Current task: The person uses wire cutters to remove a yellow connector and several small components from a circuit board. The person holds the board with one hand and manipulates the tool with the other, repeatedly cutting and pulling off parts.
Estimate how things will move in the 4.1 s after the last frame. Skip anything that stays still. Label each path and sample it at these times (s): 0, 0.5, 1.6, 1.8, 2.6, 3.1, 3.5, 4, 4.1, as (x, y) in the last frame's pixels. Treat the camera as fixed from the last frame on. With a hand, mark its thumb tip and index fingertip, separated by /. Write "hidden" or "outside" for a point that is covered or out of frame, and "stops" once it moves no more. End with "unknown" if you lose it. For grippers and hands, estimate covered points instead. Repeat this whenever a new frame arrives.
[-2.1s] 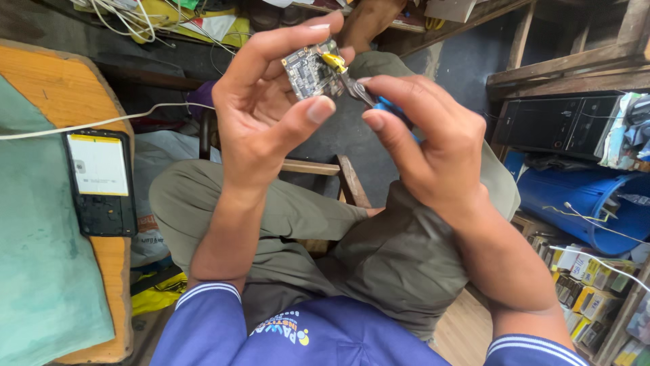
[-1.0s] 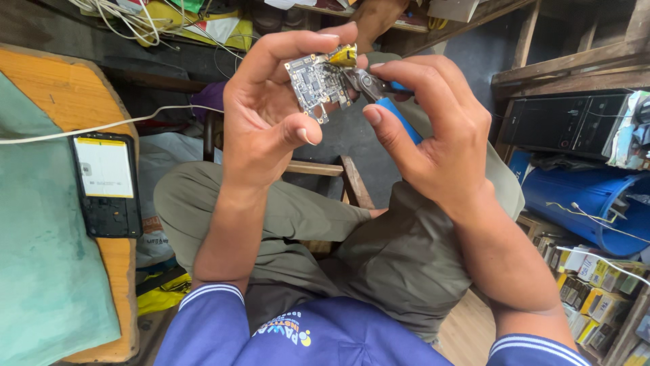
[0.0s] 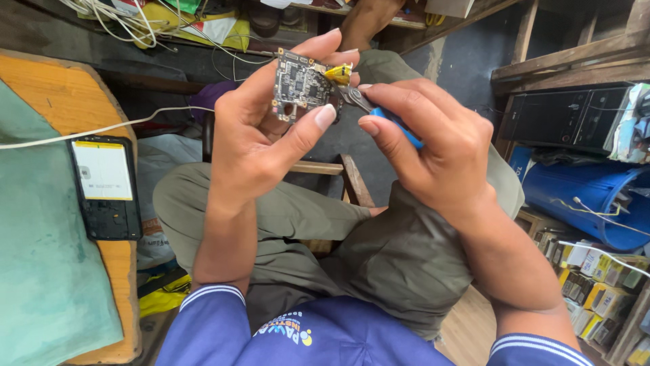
small black circuit board: (305, 86) (301, 82) (294, 77) (294, 74) (298, 76) (299, 70) (304, 80) (299, 70) (298, 69)
blue-handled wire cutters: (376, 111) (368, 106) (366, 106) (367, 107) (373, 102) (367, 101) (369, 115) (367, 99) (367, 99)
yellow connector: (340, 73) (339, 79) (328, 68) (330, 66) (334, 70) (334, 60) (339, 81) (334, 58) (334, 57)
left hand: (328, 113)/(323, 41) (316, 108)/(324, 56) (324, 99)/(321, 48) (322, 98)/(321, 54) (322, 104)/(327, 61) (324, 96)/(328, 59) (316, 114)/(333, 69) (324, 96)/(330, 53) (325, 94)/(329, 53)
right hand: (361, 116)/(373, 92) (372, 115)/(371, 95) (349, 114)/(368, 76) (351, 117)/(369, 81) (362, 111)/(369, 92) (347, 107)/(368, 87) (377, 105)/(362, 110) (351, 108)/(371, 80) (348, 104)/(371, 80)

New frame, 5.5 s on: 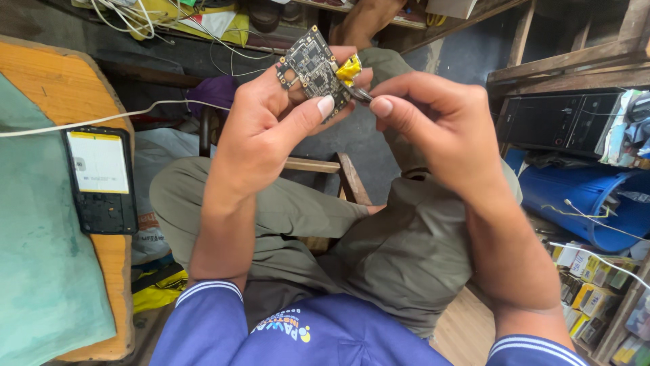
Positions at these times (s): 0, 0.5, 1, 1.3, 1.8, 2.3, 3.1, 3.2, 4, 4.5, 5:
small black circuit board: (315, 71) (317, 64) (316, 77) (311, 69) (303, 63) (307, 64) (309, 78) (309, 78) (316, 83) (299, 63) (301, 63)
blue-handled wire cutters: (368, 100) (383, 95) (368, 101) (380, 99) (378, 99) (377, 99) (367, 103) (368, 104) (363, 105) (370, 100) (371, 103)
yellow connector: (349, 69) (352, 55) (348, 74) (344, 64) (337, 57) (342, 58) (338, 79) (338, 79) (345, 85) (333, 62) (335, 63)
left hand: (327, 103)/(346, 49) (336, 93)/(346, 52) (327, 108)/(342, 55) (327, 100)/(340, 52) (321, 94)/(331, 51) (322, 92)/(333, 44) (316, 95)/(331, 66) (317, 96)/(332, 64) (323, 100)/(339, 75) (313, 83)/(327, 51) (323, 88)/(313, 49)
right hand: (376, 103)/(372, 96) (362, 96)/(382, 79) (367, 109)/(377, 90) (362, 106)/(382, 91) (357, 106)/(380, 82) (360, 107)/(375, 84) (362, 111)/(372, 95) (362, 110)/(372, 94) (372, 109)/(376, 103) (351, 110)/(372, 83) (352, 112)/(373, 91)

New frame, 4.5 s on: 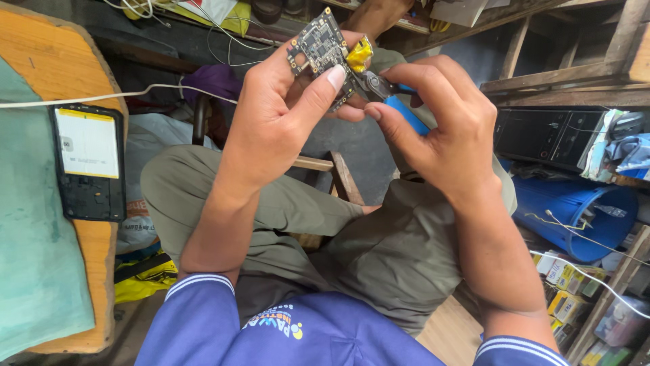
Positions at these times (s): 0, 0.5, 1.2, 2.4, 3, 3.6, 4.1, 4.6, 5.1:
small black circuit board: (324, 53) (326, 53) (338, 83) (333, 45) (328, 42) (341, 60) (350, 73) stops
blue-handled wire cutters: (391, 98) (393, 100) (381, 113) (393, 93) (392, 90) (407, 94) (428, 88) (417, 97) (411, 97)
yellow connector: (360, 55) (361, 56) (364, 92) (368, 47) (365, 41) (373, 49) (383, 64) stops
left hand: (337, 75)/(354, 43) (346, 81)/(340, 40) (345, 111)/(349, 58) (348, 71)/(330, 15) (341, 75)/(325, 25) (355, 107)/(342, 5) (357, 127)/(366, 20) (357, 129)/(356, 29) (355, 126)/(358, 27)
right hand: (370, 106)/(395, 80) (372, 108)/(396, 88) (386, 121)/(391, 108) (371, 97)/(399, 69) (374, 98)/(396, 73) (391, 107)/(401, 84) (411, 102)/(419, 66) (395, 104)/(410, 80) (411, 109)/(412, 86)

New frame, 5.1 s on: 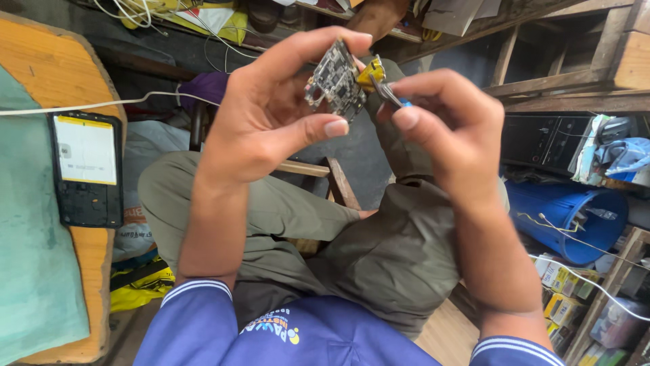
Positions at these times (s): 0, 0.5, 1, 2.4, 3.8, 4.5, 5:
small black circuit board: (338, 80) (336, 83) (335, 89) (328, 79) (322, 77) (331, 92) (328, 102)
blue-handled wire cutters: (401, 102) (396, 109) (397, 112) (403, 110) (382, 115) (376, 118) (378, 128)
yellow connector: (372, 71) (360, 68) (373, 80) (360, 71) (350, 84) (354, 95) (353, 107)
left hand: (346, 131)/(347, 35) (360, 131)/(332, 54) (340, 133)/(349, 39) (343, 130)/(332, 45) (333, 105)/(339, 36) (334, 121)/(344, 56) (332, 129)/(353, 72)
right hand: (401, 114)/(402, 91) (375, 108)/(411, 87) (419, 111)/(399, 103) (380, 118)/(407, 85) (371, 124)/(377, 101) (386, 124)/(380, 115) (392, 130)/(380, 127)

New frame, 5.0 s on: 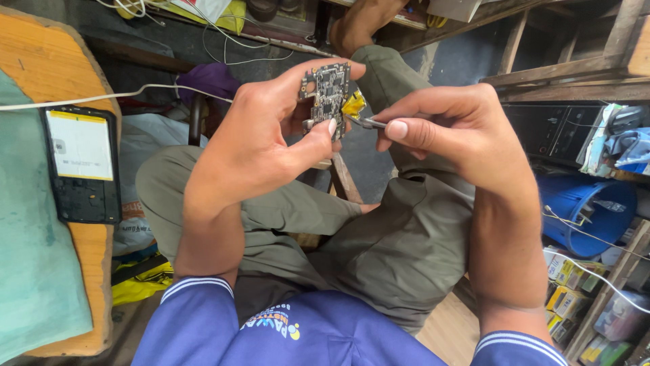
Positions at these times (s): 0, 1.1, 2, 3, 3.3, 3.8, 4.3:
small black circuit board: (328, 99) (321, 64) (322, 79) (317, 70) (321, 68) (319, 78) (321, 84)
blue-handled wire cutters: (380, 125) (385, 105) (385, 107) (380, 103) (383, 101) (380, 103) (401, 87)
yellow connector: (353, 104) (353, 64) (350, 77) (349, 66) (353, 63) (353, 75) (376, 55)
left hand: (332, 126)/(354, 67) (338, 103)/(330, 14) (329, 108)/(336, 42) (330, 103)/(327, 22) (334, 102)/(329, 23) (319, 106)/(343, 40) (321, 110)/(347, 38)
right hand: (394, 127)/(382, 124) (367, 114)/(385, 81) (377, 116)/(384, 97) (363, 111)/(384, 80) (367, 111)/(387, 81) (387, 111)/(381, 97) (405, 92)/(402, 92)

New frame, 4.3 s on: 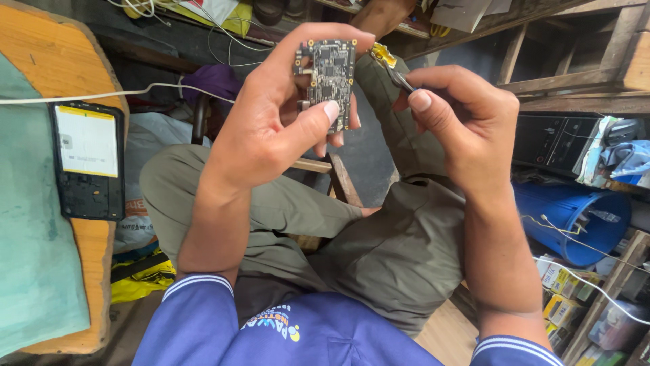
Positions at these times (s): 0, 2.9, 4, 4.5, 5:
small black circuit board: (330, 81) (343, 79) (388, 117) (404, 106) (401, 106)
blue-handled wire cutters: (407, 87) hidden (435, 141) (431, 140) (429, 140)
left hand: (329, 108)/(358, 36) (348, 105)/outside (409, 140)/(386, 102) (409, 131)/(389, 104) (407, 130)/(389, 106)
right hand: (412, 92)/(408, 93) outside (411, 132)/(455, 100) (407, 137)/(448, 104) (407, 137)/(447, 104)

